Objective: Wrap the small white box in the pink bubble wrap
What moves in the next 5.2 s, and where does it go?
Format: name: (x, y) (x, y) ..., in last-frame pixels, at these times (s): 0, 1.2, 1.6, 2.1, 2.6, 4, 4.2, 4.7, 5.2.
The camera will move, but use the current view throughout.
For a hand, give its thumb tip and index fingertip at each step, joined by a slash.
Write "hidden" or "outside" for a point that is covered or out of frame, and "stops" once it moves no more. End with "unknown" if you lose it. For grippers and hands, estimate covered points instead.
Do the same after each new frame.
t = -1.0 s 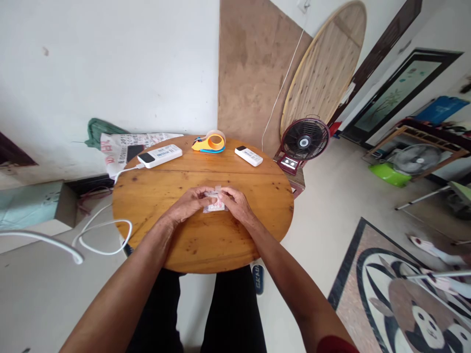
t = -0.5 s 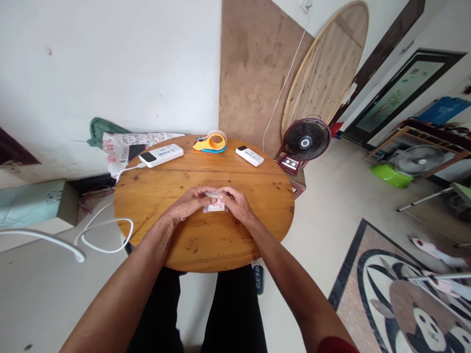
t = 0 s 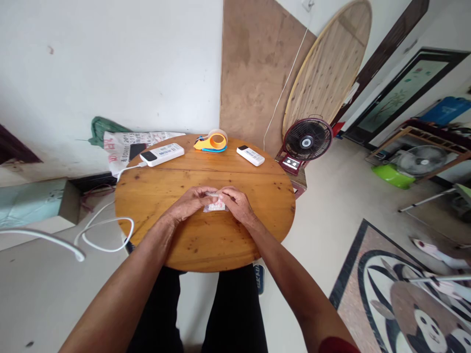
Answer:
left hand: (219, 199)/(220, 194) (218, 198)/(222, 192) (218, 197)/(221, 191) (217, 196)/(220, 190) (217, 195)/(220, 189) (219, 196)/(219, 189) (219, 196)/(218, 188) (221, 194)/(217, 186) (219, 194)/(216, 185)
right hand: (221, 195)/(216, 196) (221, 195)/(216, 192) (222, 195)/(216, 194) (223, 197)/(216, 197) (224, 197)/(216, 199) (218, 198)/(221, 187) (218, 198)/(220, 190) (221, 196)/(218, 191) (227, 190)/(222, 187)

